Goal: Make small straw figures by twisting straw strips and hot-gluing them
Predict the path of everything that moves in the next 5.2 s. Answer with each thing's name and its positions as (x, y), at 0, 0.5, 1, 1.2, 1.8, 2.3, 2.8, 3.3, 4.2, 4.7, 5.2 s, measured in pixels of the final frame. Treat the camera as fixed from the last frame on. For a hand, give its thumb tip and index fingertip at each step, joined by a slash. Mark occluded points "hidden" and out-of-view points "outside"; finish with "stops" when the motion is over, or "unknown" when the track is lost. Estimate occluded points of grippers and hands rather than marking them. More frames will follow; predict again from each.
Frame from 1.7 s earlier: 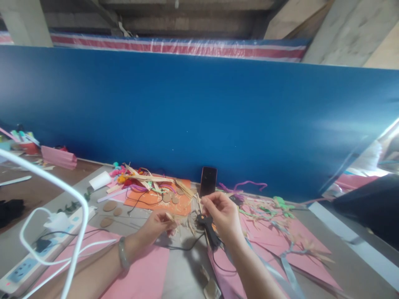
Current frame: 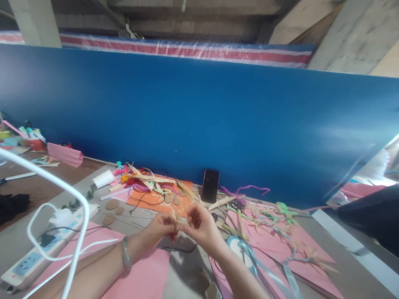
small straw figure: (176, 219) (178, 221) (178, 220) (176, 217) (175, 211) (174, 211) (175, 210) (176, 211) (177, 211) (172, 203) (179, 214)
black hot glue gun: hidden hidden hidden hidden (206, 223) (215, 209) (201, 211) (198, 212) (200, 212) (200, 209) (210, 193)
left hand: (183, 225)/(177, 234) (184, 228)/(181, 233) (183, 229)/(178, 234) (182, 224)/(177, 228) (181, 218)/(174, 223) (179, 218)/(175, 222) (179, 218)/(177, 222) (181, 219)/(177, 222) (182, 219)/(179, 223) (177, 211)/(173, 215) (182, 221)/(177, 227)
right hand: (180, 224)/(187, 215) (187, 210)/(189, 213) (183, 216)/(185, 222) (191, 211)/(194, 220) (213, 230)/(213, 220) (210, 215)/(211, 215) (200, 220)/(204, 226) (197, 220)/(199, 225) (199, 220)/(207, 230) (201, 214)/(203, 220) (209, 193)/(202, 198)

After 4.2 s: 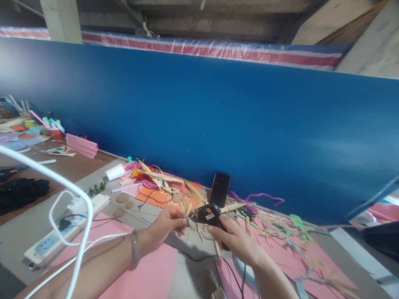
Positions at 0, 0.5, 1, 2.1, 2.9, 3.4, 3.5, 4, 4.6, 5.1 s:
small straw figure: (186, 212) (181, 204) (189, 216) (205, 270) (204, 264) (203, 260) (203, 260) (204, 262) stops
black hot glue gun: (211, 216) (211, 213) (223, 197) (213, 233) (195, 221) (194, 218) (194, 218) (197, 219) stops
left hand: (191, 221)/(187, 224) (186, 212)/(182, 216) (193, 223)/(186, 229) (202, 291)/(200, 277) (203, 278)/(202, 270) (203, 272)/(204, 265) stops
right hand: (209, 224)/(218, 235) (211, 219)/(213, 225) (222, 197)/(214, 202) (201, 250)/(199, 237) (197, 215)/(198, 210) (198, 208)/(198, 211) (198, 208)/(199, 213) (200, 210)/(202, 209) (197, 210)/(199, 218) (201, 211)/(202, 211)

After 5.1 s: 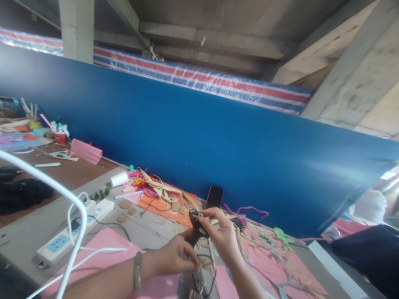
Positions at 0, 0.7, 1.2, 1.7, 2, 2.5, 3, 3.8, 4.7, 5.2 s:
small straw figure: (203, 264) (202, 262) (202, 263) (203, 263) (202, 263) (202, 263) (202, 263) (189, 226) (198, 243) (195, 251)
black hot glue gun: (197, 226) (195, 225) (198, 223) (196, 226) (195, 225) (195, 225) (196, 224) (182, 204) (189, 213) (194, 217)
left hand: (201, 273)/(203, 266) (200, 271)/(202, 265) (200, 271)/(202, 267) (201, 272)/(201, 266) (200, 270)/(202, 265) (199, 270)/(202, 265) (200, 270)/(201, 266) (191, 237)/(185, 238) (195, 250)/(191, 249) (196, 253)/(195, 252)
right hand: (201, 216)/(201, 216) (201, 220)/(200, 223) (197, 218)/(201, 215) (201, 217)/(200, 222) (201, 221)/(200, 223) (204, 217)/(202, 221) (202, 214)/(202, 220) (209, 225)/(213, 239) (203, 214)/(203, 211) (188, 215)/(196, 195)

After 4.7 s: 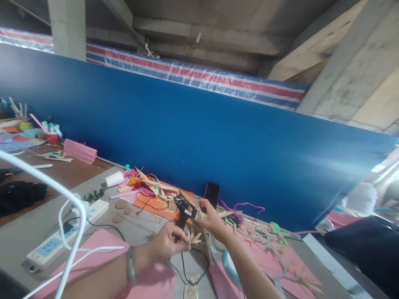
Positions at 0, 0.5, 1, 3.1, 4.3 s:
small straw figure: (194, 240) (191, 248) hidden hidden (196, 248)
right hand: (200, 211)/(199, 208) (183, 213)/(191, 193) (175, 204)/(189, 187) (183, 203)/(187, 185) unknown

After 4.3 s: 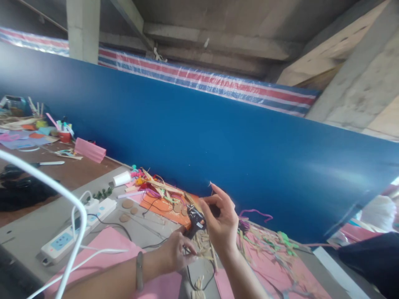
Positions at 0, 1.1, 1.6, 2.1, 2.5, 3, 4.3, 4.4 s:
small straw figure: (201, 253) (200, 251) (200, 252) (201, 250) (202, 250) hidden (200, 246) (200, 245)

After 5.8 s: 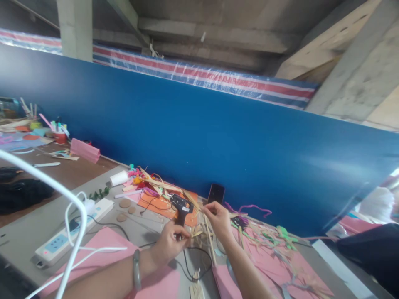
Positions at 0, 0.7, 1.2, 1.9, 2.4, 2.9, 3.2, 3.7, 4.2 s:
small straw figure: (195, 233) (197, 244) (188, 225) (184, 216) (184, 217) stops
black hot glue gun: (182, 208) (189, 213) (222, 219) (207, 241) stops
left hand: (193, 238)/(190, 239) (200, 254)/(193, 255) (193, 239)/(187, 237) (188, 226)/(184, 231) (187, 229)/(187, 233) (187, 228)/(186, 233) (188, 228)/(186, 233) stops
right hand: (203, 205)/(205, 212) (188, 222)/(179, 221) (217, 222)/(209, 226) (202, 245)/(199, 249) (202, 243)/(204, 256) (201, 244)/(200, 251) stops

